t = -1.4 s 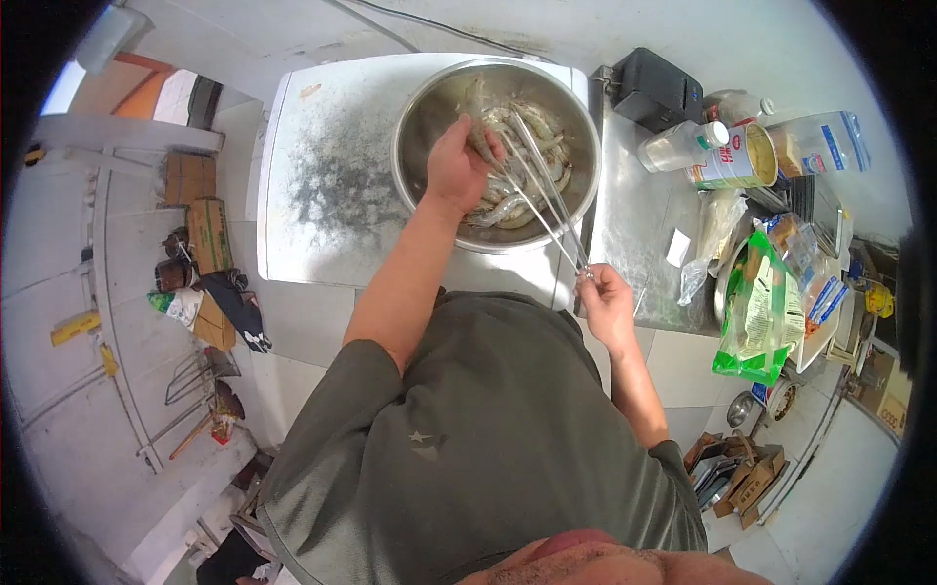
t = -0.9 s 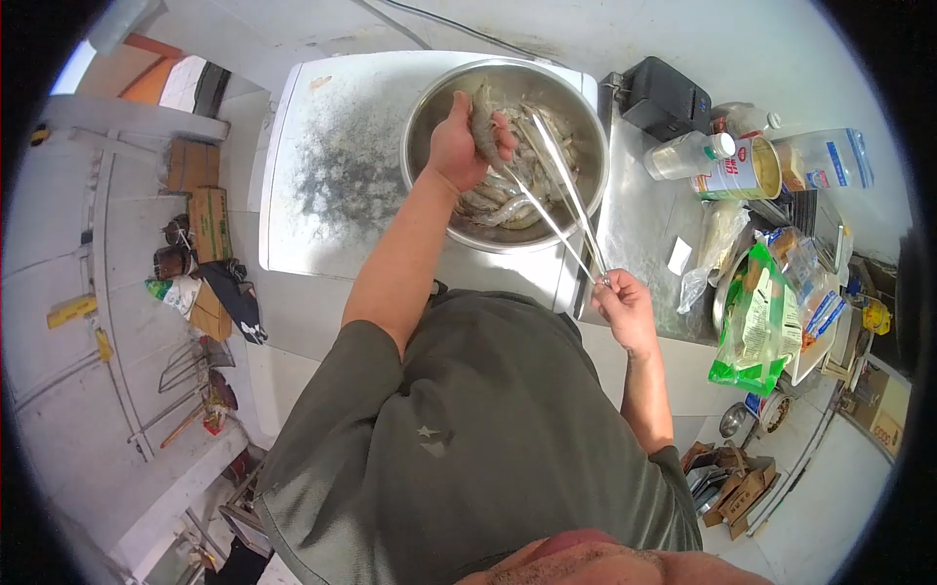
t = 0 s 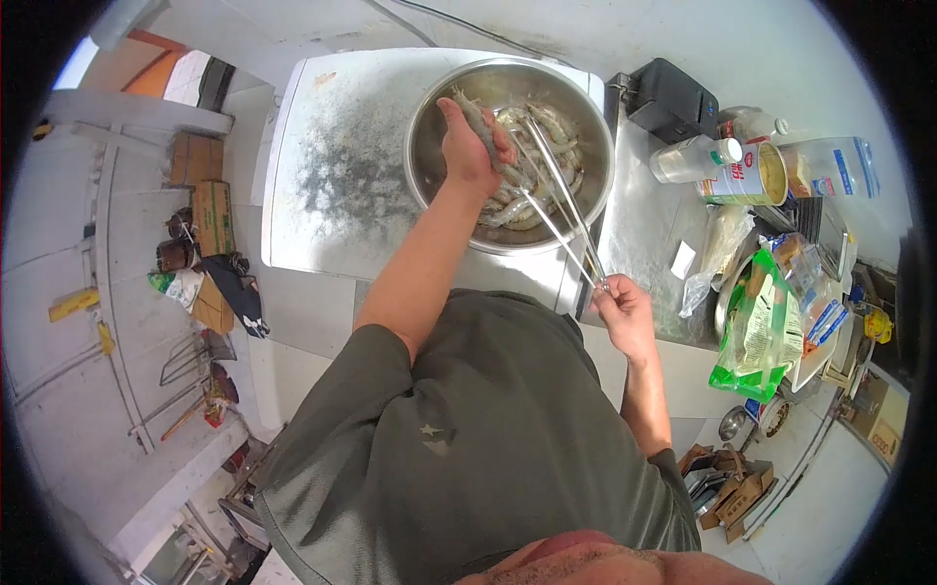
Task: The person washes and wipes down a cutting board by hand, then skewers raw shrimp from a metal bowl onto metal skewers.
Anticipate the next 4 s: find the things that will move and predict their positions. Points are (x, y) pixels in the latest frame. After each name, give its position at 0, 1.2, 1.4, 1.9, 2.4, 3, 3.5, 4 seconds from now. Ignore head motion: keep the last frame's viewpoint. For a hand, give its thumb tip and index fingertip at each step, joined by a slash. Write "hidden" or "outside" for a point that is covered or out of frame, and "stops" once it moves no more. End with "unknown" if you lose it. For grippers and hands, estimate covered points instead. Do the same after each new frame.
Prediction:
bunch of metal skewers: (574, 231) (570, 232) (568, 234) (566, 229) (563, 228) (565, 221) stops
left hand: (435, 101)/(488, 122) (422, 108)/(481, 123) (421, 110)/(479, 123) (419, 113)/(476, 123) (423, 108)/(475, 125) (448, 102)/(488, 117) (467, 109)/(493, 123) (479, 110)/(500, 125)
right hand: (599, 295)/(596, 295) (590, 293)/(588, 297) (591, 294)/(589, 299) (584, 290)/(581, 293) (581, 287)/(579, 293) (578, 278)/(576, 283) (569, 277)/(567, 281) (570, 273)/(568, 281)

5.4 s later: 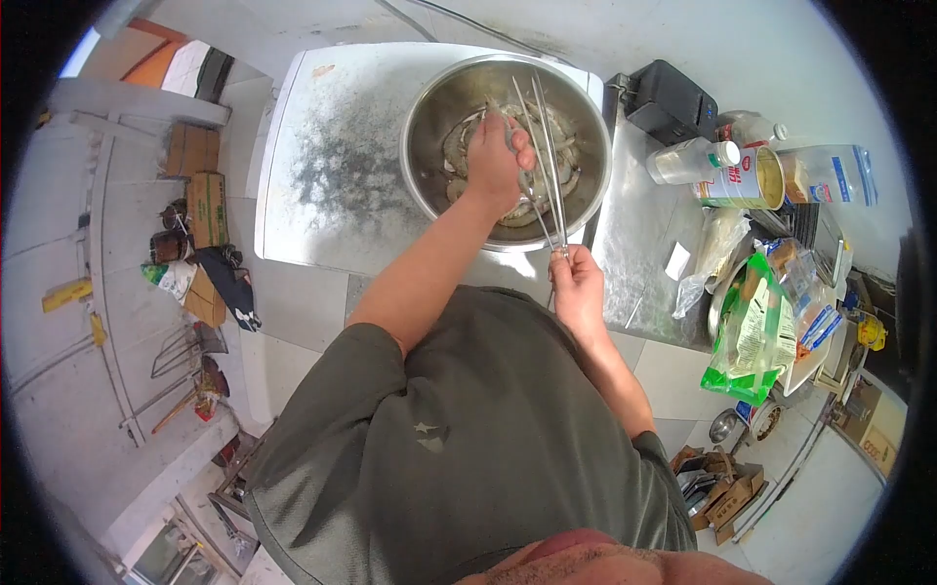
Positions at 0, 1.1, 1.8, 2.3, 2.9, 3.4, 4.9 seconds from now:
bunch of metal skewers: (552, 200) (579, 188) (609, 168) (622, 196) (607, 144) (625, 188) (567, 229)
raw grey shrimp: (511, 143) (547, 155) (555, 165) (549, 185) (545, 147) (539, 166) hidden
left hand: (494, 116)/(511, 125) (502, 111)/(509, 118) (489, 135)/(481, 129) (497, 133)/(488, 116) (495, 170)/(497, 156) (483, 178)/(476, 166) (459, 110)/(470, 117)
right hand: (556, 255)/(553, 262) (580, 241)/(575, 244) (625, 208)/(626, 214) (634, 242)/(632, 244) (620, 169)/(623, 172) (633, 234)/(624, 232) (577, 287)/(575, 286)

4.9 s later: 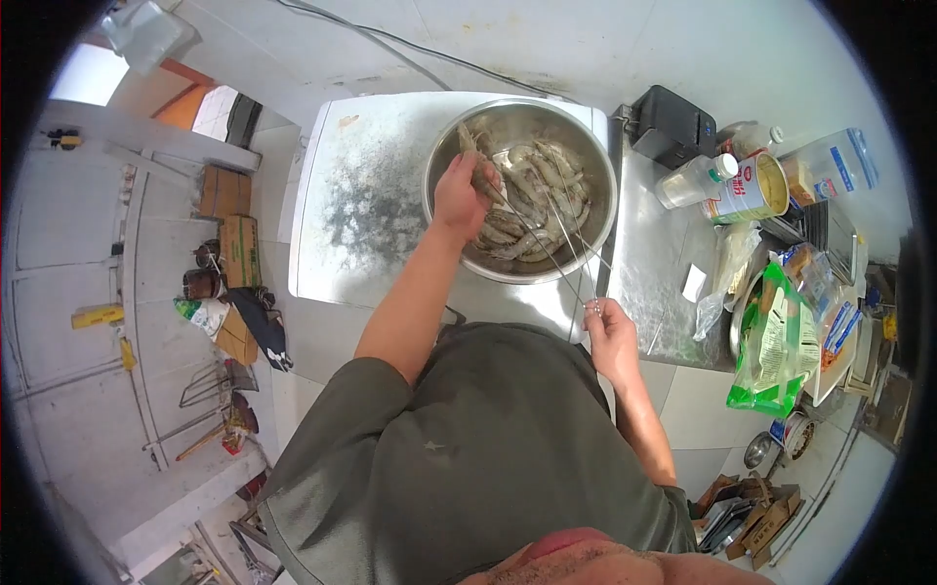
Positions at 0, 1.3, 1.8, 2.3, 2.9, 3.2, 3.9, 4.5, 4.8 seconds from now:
bunch of metal skewers: (578, 257) (585, 272) (599, 261) (584, 260) (585, 274) stops
raw grey shrimp: (477, 167) (483, 171) (471, 150) (474, 157) (485, 162) (490, 158) (497, 163) (492, 171) (491, 170)
left hand: (471, 154)/(481, 159) (480, 148)/(479, 160) (468, 135)/(476, 139) (463, 139)/(477, 145) (472, 143)/(485, 151) (478, 141)/(492, 149) (467, 138)/(500, 151) (451, 138)/(495, 160) (446, 139)/(492, 159)
right hand: (591, 311)/(589, 311) (597, 317)/(596, 310) (615, 311)/(611, 314) (599, 308)/(600, 309) (601, 326)/(604, 325) (599, 327)/(602, 328) (596, 325)/(593, 328) stops

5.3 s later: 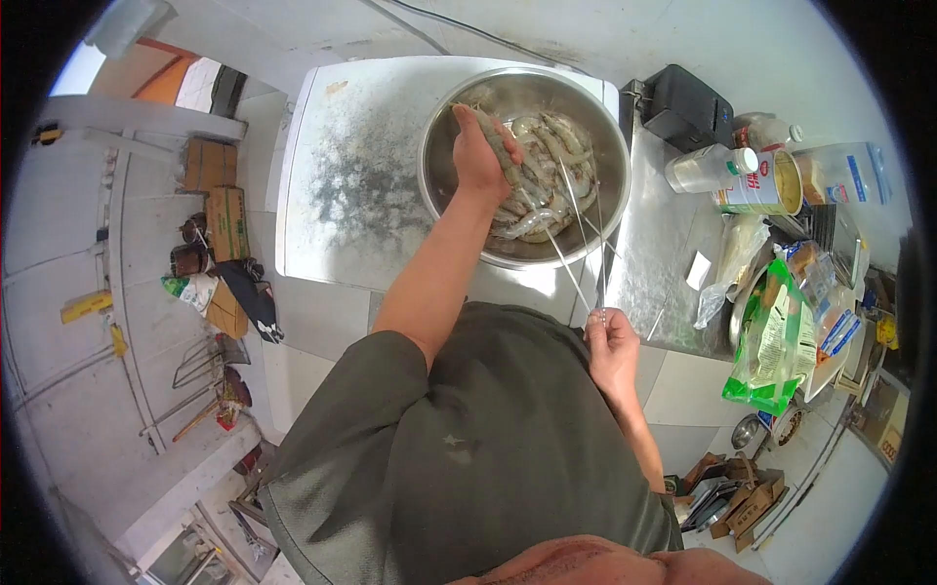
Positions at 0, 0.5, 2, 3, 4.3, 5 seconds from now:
bunch of metal skewers: (589, 259) (588, 251) (574, 231) (610, 192) (617, 233) (598, 239)
raw grey shrimp: (498, 145) (503, 146) (518, 156) (575, 139) (542, 171) hidden
raw grey shrimp: hidden hidden hidden hidden (499, 141) (504, 166)
left hand: (449, 108)/(497, 132) (462, 113)/(505, 138) (496, 123)/(518, 134) (496, 120)/(494, 124) (513, 152)/(506, 152) (488, 131)/(506, 140)
right hand: (593, 319)/(591, 323) (593, 310)/(590, 314) (581, 280)/(580, 285) (634, 233)/(636, 228) (634, 289)/(631, 285) (616, 298)/(617, 295)

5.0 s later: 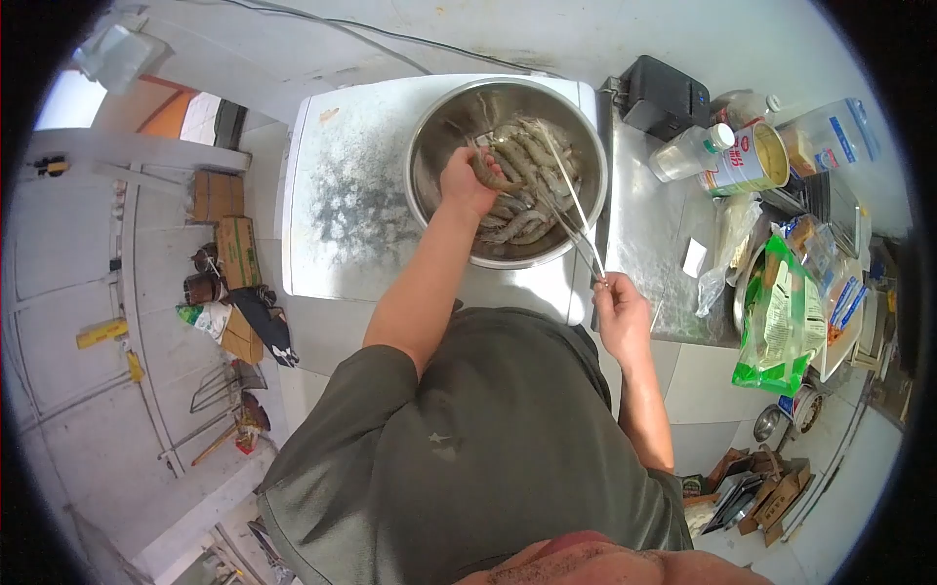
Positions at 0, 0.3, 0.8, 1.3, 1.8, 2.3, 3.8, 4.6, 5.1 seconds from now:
bunch of metal skewers: (578, 231) (572, 233) (563, 242) stops
raw grey shrimp: (485, 173) (471, 158) (454, 144) (459, 140) (463, 138) (473, 141) (469, 153) (472, 162) (482, 161)
left hand: (467, 142)/(484, 148) (460, 134)/(469, 129) (446, 124)/(461, 119) (452, 121)/(472, 119) (456, 120)/(476, 116) (461, 115)/(486, 117) (417, 126)/(468, 142) (417, 137)/(469, 148) (418, 135)/(474, 146)
right hand: (602, 286)/(603, 284) (600, 293)/(602, 292) (598, 297)/(599, 295) (600, 301)/(600, 299) (596, 303)/(597, 302) (589, 300)/(589, 300) (584, 294)/(580, 296) (581, 289)/(578, 293) (594, 289)/(590, 294)

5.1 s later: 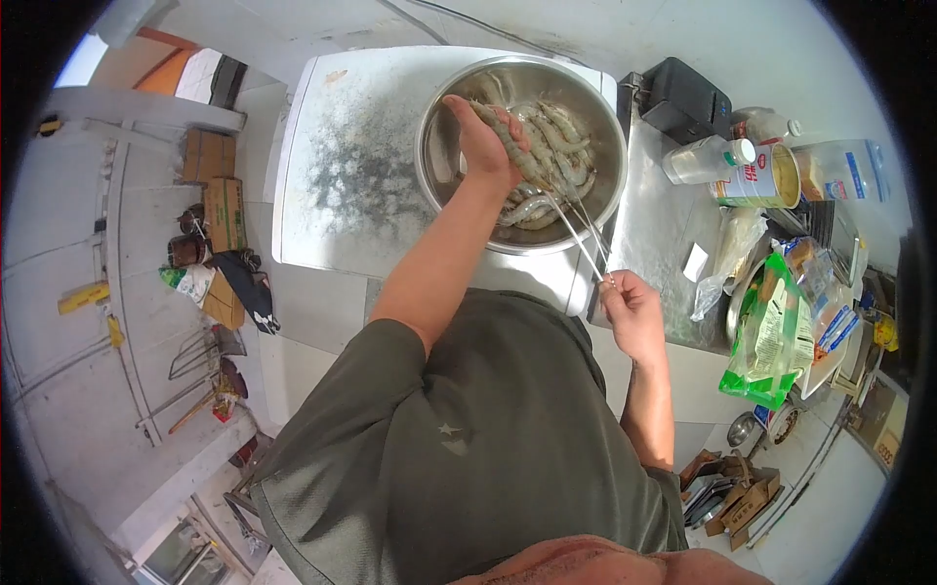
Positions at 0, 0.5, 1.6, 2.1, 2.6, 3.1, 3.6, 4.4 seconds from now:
bunch of metal skewers: (581, 234) (584, 240) (575, 225) (569, 217) (567, 204) (566, 206) (569, 205) (586, 193)
raw grey shrimp: (505, 140) (497, 138) (517, 144) (525, 150) (537, 166) (525, 155) (534, 161) (539, 161)
left hand: (439, 105)/(498, 124) (424, 99)/(483, 111) (485, 101)/(512, 115) (508, 107)/(524, 123) (521, 122)/(538, 138) (505, 112)/(520, 124) (519, 116)/(534, 131) (527, 199)/(518, 187)
right hand: (605, 286)/(601, 290) (612, 296)/(608, 300) (587, 272)/(584, 276) (577, 261)/(575, 266) (574, 246)/(571, 250) (580, 256)/(578, 261) (579, 250)/(577, 262) (610, 209)/(613, 208)

